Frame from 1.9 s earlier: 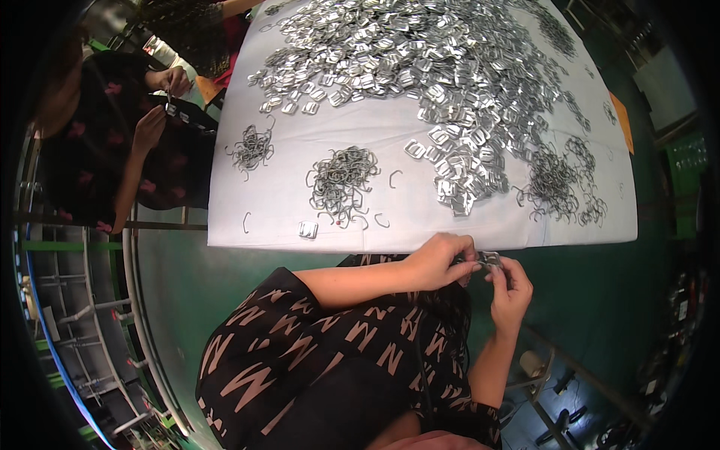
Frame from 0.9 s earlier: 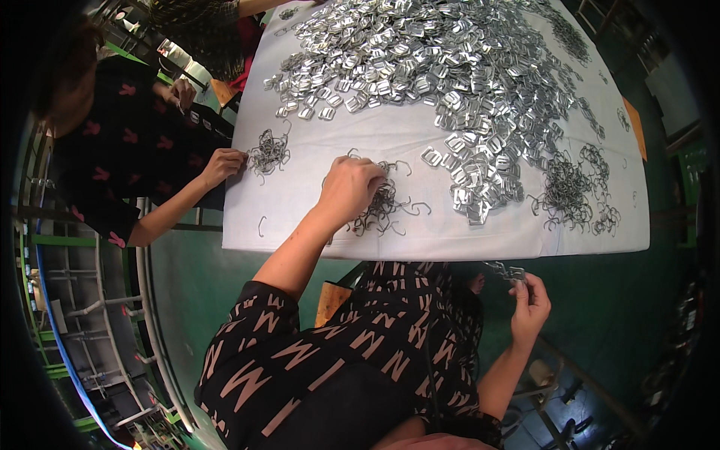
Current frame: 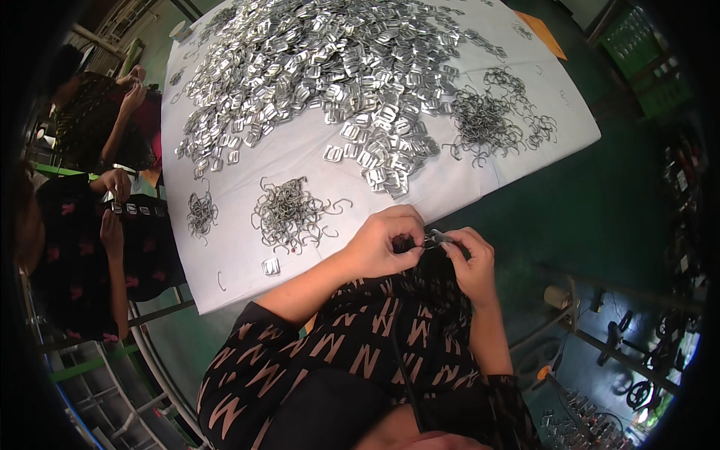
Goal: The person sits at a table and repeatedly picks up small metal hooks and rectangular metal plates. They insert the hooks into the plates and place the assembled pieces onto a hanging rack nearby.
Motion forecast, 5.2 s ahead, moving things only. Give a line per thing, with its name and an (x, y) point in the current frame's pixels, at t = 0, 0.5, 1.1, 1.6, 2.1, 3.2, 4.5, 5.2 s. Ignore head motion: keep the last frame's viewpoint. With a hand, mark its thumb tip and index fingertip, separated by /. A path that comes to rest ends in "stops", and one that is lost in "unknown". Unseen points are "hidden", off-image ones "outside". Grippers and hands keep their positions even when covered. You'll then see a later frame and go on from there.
chain of linked metal plates and hooks: (434, 240) (443, 249) (424, 253) (440, 239) (435, 239) (431, 235) (430, 242) (433, 233)
slotted metal plate: hidden hidden (411, 169) (444, 229) (454, 235) hidden hidden hidden
slotted metal plate: hidden hidden hidden hidden hidden hidden (439, 167) (440, 218)
left hand: (413, 250)/(414, 242) (429, 255)/(426, 248) (427, 258)/(422, 252) (432, 252)/(431, 244) (393, 229)/(394, 221) (377, 224)/(373, 216) (428, 247)/(424, 241) (436, 242)/(431, 234)
right hand: (447, 243)/(447, 238) (449, 238)/(451, 234) (415, 175)/(418, 170) (442, 229)/(441, 229) (456, 239)/(456, 234) (435, 242)/(440, 237) (442, 166)/(447, 163) (446, 223)/(449, 216)

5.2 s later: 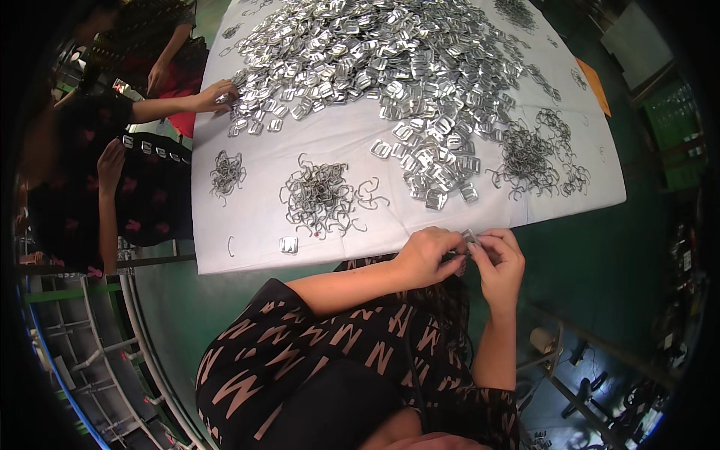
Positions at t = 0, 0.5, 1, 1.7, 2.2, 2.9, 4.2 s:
chain of linked metal plates and hooks: (459, 251) (470, 244) (467, 247) (464, 245) (461, 248) (458, 252) (477, 243)
slotted metal plate: (469, 192) (469, 192) (469, 192) (469, 192) (469, 192) (479, 192) (486, 240)
left hand: (459, 260)/(457, 252) (359, 185)/(357, 183) (352, 183)/(350, 183) (361, 205)/(358, 202) (448, 251)/(451, 245) (449, 251)/(451, 247) (400, 212)/(395, 176)
right hand: (474, 245)/(478, 239) (484, 248)/(485, 247) (485, 251)/(486, 249) (470, 253)/(475, 248) (460, 255)/(466, 249) (476, 201)/(479, 196) (495, 250)/(492, 246)

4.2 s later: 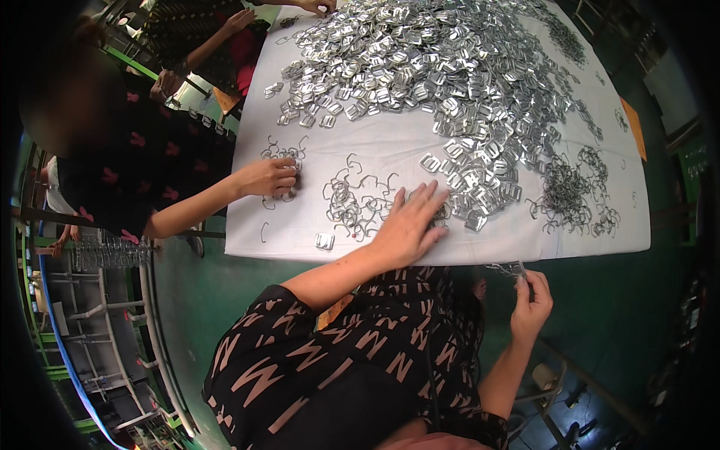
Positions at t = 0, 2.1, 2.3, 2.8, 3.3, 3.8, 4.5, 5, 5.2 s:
chain of linked metal plates and hooks: (507, 269) (484, 280) (495, 277) (489, 275) (509, 272) (508, 275) (502, 273) (492, 274) (490, 271)
slotted metal plate: hidden (500, 232) (504, 264) (496, 269) (520, 272) hidden hidden hidden hidden
left hand: (440, 227)/(440, 191) (479, 283)/(482, 275) (484, 282)/(487, 274) (483, 282)/(482, 273) (404, 212)/(409, 209) (408, 202)/(414, 199) (403, 197)/(403, 194) (406, 186)/(404, 182) (415, 184)/(414, 179)
right hand: (522, 278)/(521, 274) (506, 229)/(503, 227) (504, 262)/(502, 261) (497, 272)/(499, 269) (520, 281)/(523, 276) (522, 283)/(525, 279) (515, 284)/(518, 280) (504, 283)/(507, 281) (498, 281)/(503, 278)

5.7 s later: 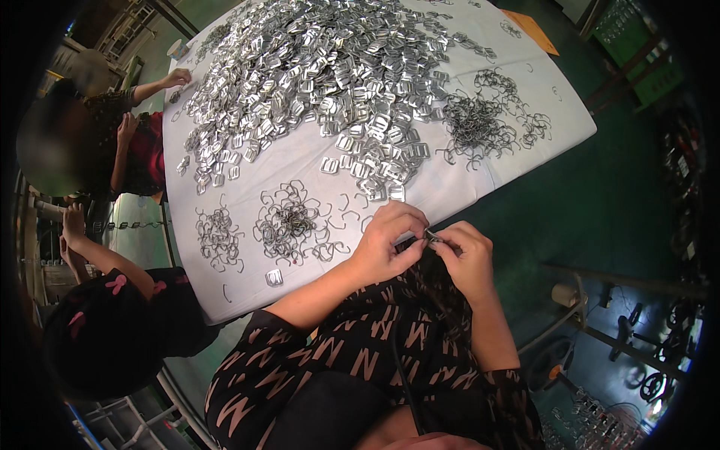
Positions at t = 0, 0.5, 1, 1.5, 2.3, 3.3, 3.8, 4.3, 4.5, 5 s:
chain of linked metal plates and hooks: (431, 237) (421, 251) (425, 235) (430, 238) (433, 234) (425, 245) (423, 247) (422, 235) (424, 235) (432, 228)
slotted metal plate: (396, 193) (395, 195) (436, 212) (433, 230) hidden hidden hidden hidden hidden hidden
slotted metal plate: hidden hidden hidden hidden hidden (398, 173) (402, 171) (418, 216) (425, 222) (441, 220)
left hand: (420, 244)/(418, 237) (416, 255)/(417, 249) (414, 246)/(414, 237) (415, 246)/(415, 237) (319, 202)/(319, 203) (417, 246)/(419, 244) (418, 245)/(418, 242) (419, 237)/(415, 233) (419, 238)/(414, 236) (312, 211)/(309, 213)
right hand: (433, 244)/(438, 237) (413, 210)/(408, 195) (432, 219)/(432, 216) (442, 237)/(445, 232) (447, 237)/(449, 233) (429, 203)/(434, 190) (402, 183)/(406, 175) (425, 220)/(429, 217) (432, 224)/(437, 221) (448, 224)/(455, 222)

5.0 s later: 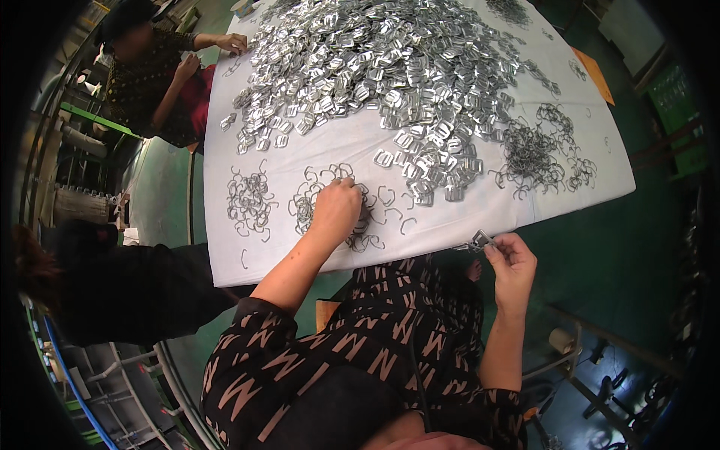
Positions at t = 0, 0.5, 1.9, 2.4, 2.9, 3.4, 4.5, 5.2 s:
chain of linked metal plates and hooks: (470, 245) (463, 246) (468, 253) (463, 258) (469, 247) (480, 245) (482, 252) (454, 250)
slotted metal plate: hidden hidden hidden (489, 170) (477, 232) (493, 243) (497, 248) hidden
left hand: (353, 199)/(350, 199) (354, 194)/(352, 192) (457, 254)/(460, 250) (457, 258)/(458, 254) (464, 253)/(465, 245) (414, 223)/(412, 217) (322, 183)/(320, 183) (425, 226)/(424, 222)
right hand: (486, 245)/(492, 245) (477, 248)/(483, 249) (483, 202)/(484, 196) (481, 172)/(487, 175) (479, 242)/(484, 237) (494, 252)/(500, 249) (498, 259)/(505, 256) (464, 256)/(469, 254)

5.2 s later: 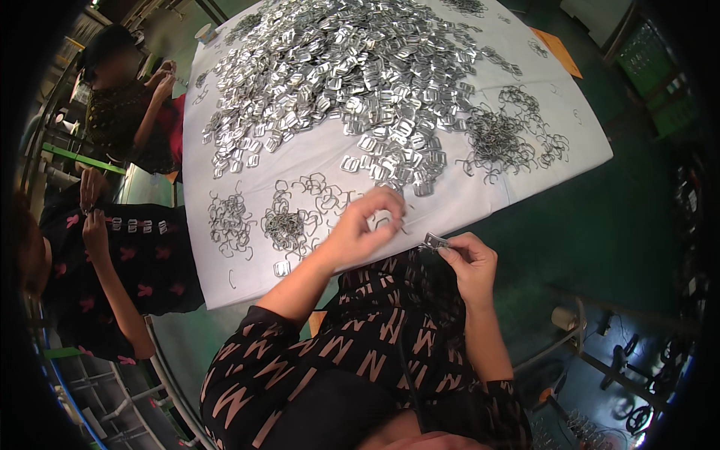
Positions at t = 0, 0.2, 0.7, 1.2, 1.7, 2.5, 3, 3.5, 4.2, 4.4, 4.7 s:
chain of linked metal plates and hooks: (430, 243) (438, 243) (434, 245) (432, 243) (443, 242) (445, 243) (451, 244) (449, 240) (453, 241) (451, 243) (437, 246)
slotted metal plate: (423, 189) (423, 189) (423, 189) (441, 211) (456, 231) (447, 236) (453, 238) (460, 234) hidden hidden hidden
left hand: (395, 223)/(394, 220) (428, 239)/(425, 234) (430, 246)/(430, 241) (425, 248)/(427, 242) (431, 251)/(433, 245) (438, 258)/(435, 251) (441, 259)/(441, 251) (343, 206)/(341, 208) (441, 252)/(439, 245) (441, 250)/(440, 244) (433, 249)/(432, 243)
right hand: (441, 248)/(446, 245) (443, 249)/(448, 246) (444, 216)/(447, 209) (435, 214)/(441, 209) (452, 245)/(452, 236) (459, 242)/(461, 240) (467, 244)/(469, 241) (472, 239)/(475, 237) (460, 244)/(463, 243) (455, 243)/(458, 243) (453, 206)/(456, 201)

